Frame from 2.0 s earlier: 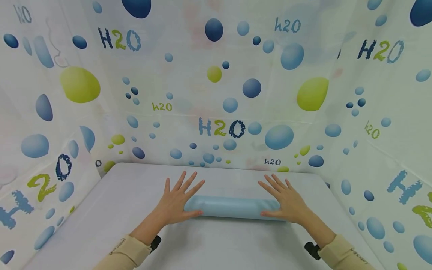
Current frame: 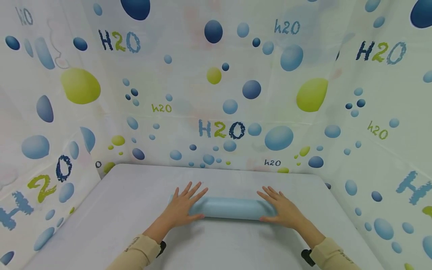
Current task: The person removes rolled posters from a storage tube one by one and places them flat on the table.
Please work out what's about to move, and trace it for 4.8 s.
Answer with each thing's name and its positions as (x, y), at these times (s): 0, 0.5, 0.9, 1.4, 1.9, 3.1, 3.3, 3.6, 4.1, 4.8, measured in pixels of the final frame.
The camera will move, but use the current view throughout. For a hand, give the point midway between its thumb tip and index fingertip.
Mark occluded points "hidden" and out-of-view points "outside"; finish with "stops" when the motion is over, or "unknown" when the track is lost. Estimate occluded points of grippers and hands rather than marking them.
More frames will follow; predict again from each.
light blue storage tube: (231, 208) (231, 208) (231, 208) (230, 208) (230, 208) (244, 215) (249, 218) (253, 220) stops
left hand: (200, 202) (199, 203) (198, 205) (197, 206) (196, 206) (212, 215) (215, 217) (219, 221) stops
right hand: (254, 205) (254, 208) (254, 210) (254, 210) (254, 210) (271, 218) (274, 219) (278, 222) (278, 223) (266, 222)

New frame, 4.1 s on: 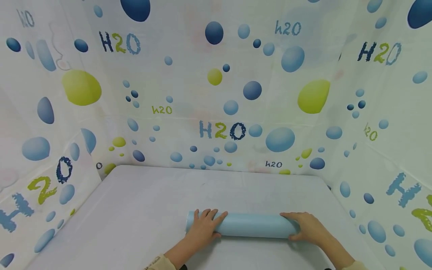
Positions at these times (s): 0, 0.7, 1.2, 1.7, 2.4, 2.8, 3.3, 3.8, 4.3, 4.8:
left hand: (219, 224) (219, 225) (219, 224) (219, 224) (218, 225) (218, 224) (214, 216) (197, 200) (180, 201) (181, 214)
right hand: (279, 227) (266, 227) (249, 226) (237, 225) stops

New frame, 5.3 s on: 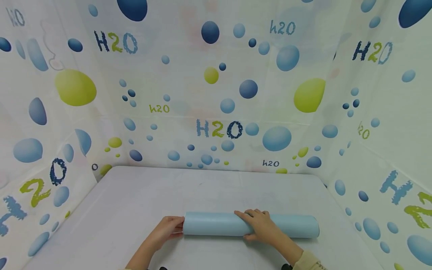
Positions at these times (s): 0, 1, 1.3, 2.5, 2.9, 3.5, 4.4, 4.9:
light blue storage tube: (252, 224) (252, 220) (253, 220) (269, 222) (273, 223) (281, 223) stops
white rolled poster: hidden (185, 221) (185, 220) (192, 220) (194, 220) (196, 221) (197, 221) (203, 221)
left hand: (182, 221) (181, 217) (179, 217) (176, 216) (175, 217) (173, 217) (170, 212) (184, 204)
right hand: (234, 226) (236, 222) (236, 222) (250, 223) (255, 224) (263, 225) stops

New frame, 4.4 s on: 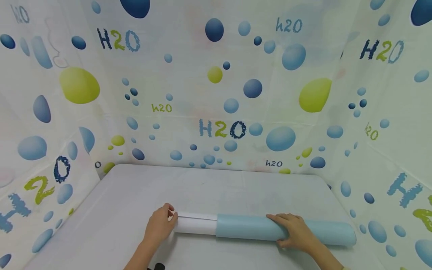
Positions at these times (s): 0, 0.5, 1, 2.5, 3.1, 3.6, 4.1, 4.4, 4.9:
light blue storage tube: (286, 229) (286, 230) (286, 230) (291, 229) (300, 231) (306, 232) (308, 232) (308, 229) (305, 221)
left hand: (170, 213) (184, 205) (203, 219) (202, 224) (200, 224) (196, 222) (191, 222) stops
right hand: (266, 230) (267, 229) (267, 229) (275, 229) (284, 232) (289, 233) (291, 232) (290, 228) (287, 218)

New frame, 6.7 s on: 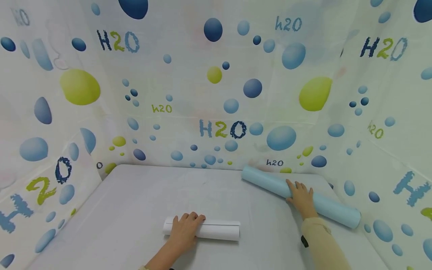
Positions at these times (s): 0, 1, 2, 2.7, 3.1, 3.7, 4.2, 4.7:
white rolled poster: (202, 229) (203, 230) (204, 233) (206, 232) (207, 232) (210, 237) (214, 236) (219, 238)
left hand: (195, 228) (197, 230) (198, 234) (200, 233) (200, 233) (206, 237) (210, 233) (213, 237)
right hand: (282, 190) (283, 191) (279, 197) (267, 199) (261, 200) (252, 204) (244, 208) (233, 216)

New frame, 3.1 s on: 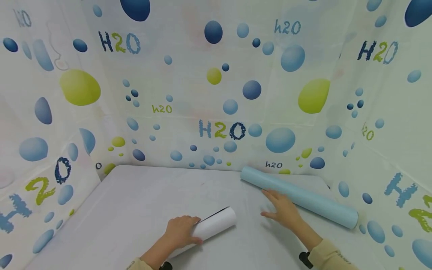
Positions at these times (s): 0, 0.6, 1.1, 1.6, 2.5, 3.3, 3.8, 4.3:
white rolled poster: (202, 232) (204, 236) (209, 236) (213, 238) (219, 233) stops
left hand: (195, 232) (201, 237) (204, 233) (207, 237) (213, 232) (212, 231) (212, 232) (211, 222)
right hand: (257, 202) (247, 206) (239, 210) (228, 217) (213, 222) (211, 230) stops

